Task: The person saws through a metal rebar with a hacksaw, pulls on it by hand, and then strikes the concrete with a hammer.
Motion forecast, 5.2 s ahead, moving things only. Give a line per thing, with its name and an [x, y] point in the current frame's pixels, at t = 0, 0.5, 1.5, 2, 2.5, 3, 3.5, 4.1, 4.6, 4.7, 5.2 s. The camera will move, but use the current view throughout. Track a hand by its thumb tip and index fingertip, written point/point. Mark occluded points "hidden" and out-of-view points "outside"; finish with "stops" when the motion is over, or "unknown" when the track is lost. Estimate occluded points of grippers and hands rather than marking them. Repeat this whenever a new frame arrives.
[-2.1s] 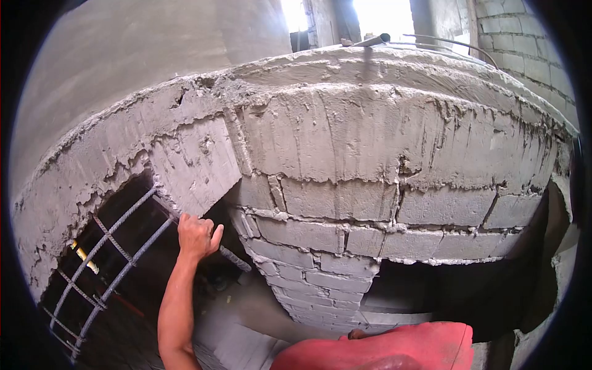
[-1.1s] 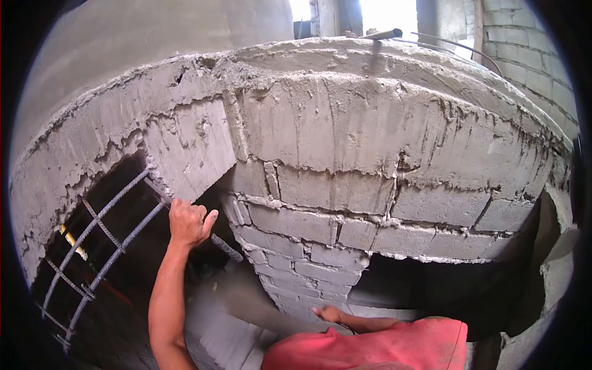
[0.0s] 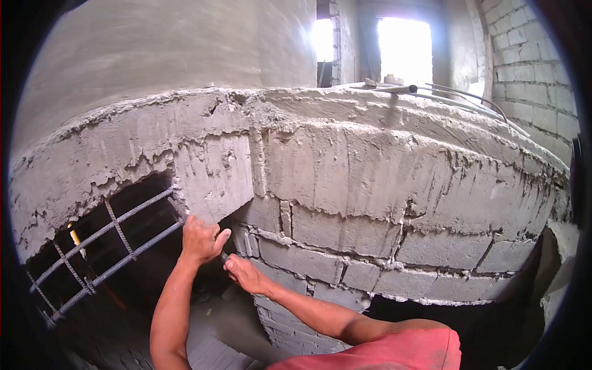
metal hacksaw with black handle: [205, 240] [216, 243] [225, 253] [211, 243] [210, 236] [212, 246] [214, 250] [208, 236] stops
left hand: [227, 230]/[213, 234] [224, 223]/[206, 227] [247, 248]/[237, 254] [236, 242]/[226, 247] [219, 225]/[211, 230] [232, 238]/[222, 245] [241, 249]/[233, 257] [213, 219]/[205, 225] [220, 228]/[211, 236] [230, 238]/[219, 248] [233, 238]/[223, 243]
right hand: [229, 258]/[229, 267] [229, 256]/[227, 260] [260, 285]/[264, 285] [246, 279]/[249, 278] [227, 264]/[232, 264] [240, 276]/[244, 275] [253, 285]/[253, 282] [225, 260]/[227, 259] [230, 270]/[234, 269] [243, 280]/[246, 279] [243, 277]/[246, 275]

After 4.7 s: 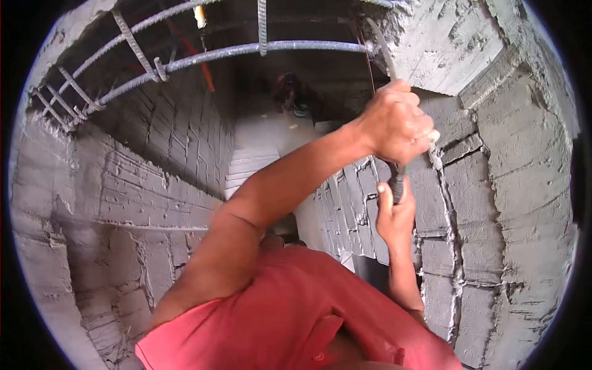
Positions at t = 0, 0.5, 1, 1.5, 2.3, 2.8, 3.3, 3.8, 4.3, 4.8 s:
metal hacksaw with black handle: [387, 102] [391, 99] [402, 104] [393, 114] [391, 101] [392, 108] [394, 83] [399, 99] [394, 111] [393, 105]
left hand: [430, 135]/[406, 132] [430, 137]/[414, 131] [432, 96]/[410, 91] [430, 130]/[415, 124] [431, 121]/[413, 118] [434, 142]/[415, 137] [434, 106]/[413, 102] [433, 93]/[415, 88] [434, 128]/[417, 128] [431, 146]/[413, 139]
right hand: [385, 181]/[387, 181] [389, 180]/[392, 177] [387, 149]/[393, 142] [389, 174]/[392, 170] [390, 166]/[393, 164] [393, 183]/[394, 183] [392, 152]/[394, 154] [393, 147]/[395, 142] [393, 179]/[397, 170] [388, 187]/[391, 185]

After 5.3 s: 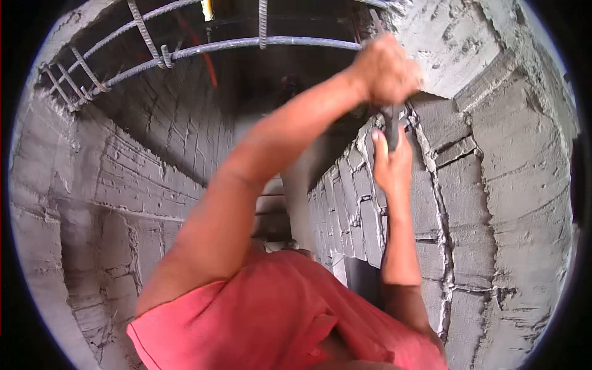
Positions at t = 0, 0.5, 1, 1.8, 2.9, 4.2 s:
metal hacksaw with black handle: [385, 79] [388, 96] [385, 108] [383, 112] [382, 93] [386, 102]
left hand: [421, 99]/[403, 93] [421, 99]/[405, 96] [423, 142]/[403, 140] [419, 152]/[403, 147] [423, 124]/[403, 119] [417, 146]/[396, 142]
right hand: [380, 142]/[383, 139] [380, 147]/[382, 146] [381, 186]/[383, 182] [377, 190]/[380, 188] [377, 163]/[381, 165] [375, 183]/[379, 176]

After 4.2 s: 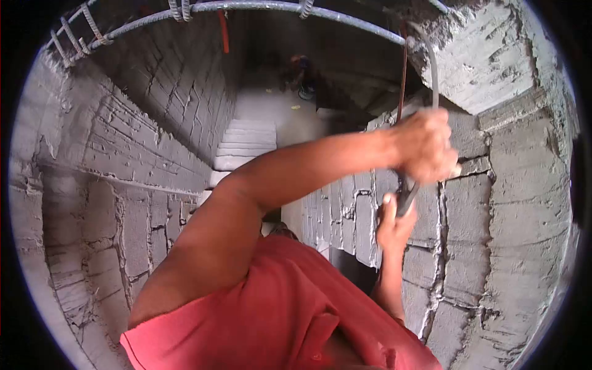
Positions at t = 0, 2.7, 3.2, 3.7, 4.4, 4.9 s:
metal hacksaw with black handle: [424, 106] hidden hidden [413, 102] [429, 96] [427, 84]

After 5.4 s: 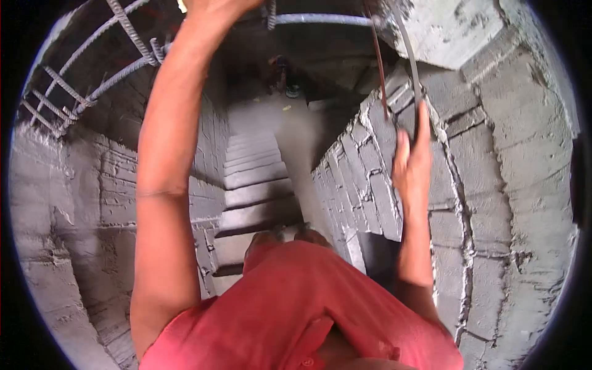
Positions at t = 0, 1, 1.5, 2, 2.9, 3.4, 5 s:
metal hacksaw with black handle: [401, 67] [401, 58] [403, 73] [405, 88] [410, 85] [404, 57] hidden
right hand: [406, 132]/[425, 101] [409, 118]/[428, 89] unknown

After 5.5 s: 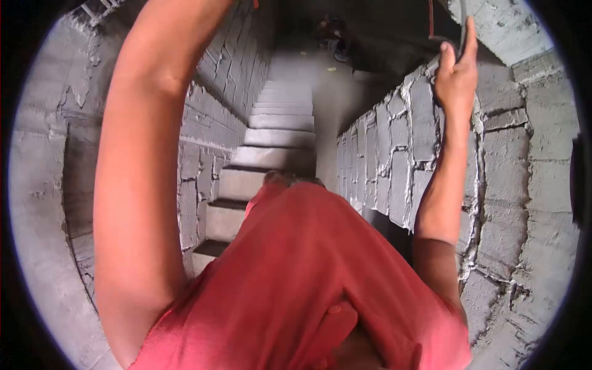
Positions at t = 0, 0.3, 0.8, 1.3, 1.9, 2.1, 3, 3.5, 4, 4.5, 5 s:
metal hacksaw with black handle: hidden hidden [467, 25] [466, 20] [487, 16] [481, 15] [434, 28] [381, 145] [357, 192] [363, 190] [376, 166]

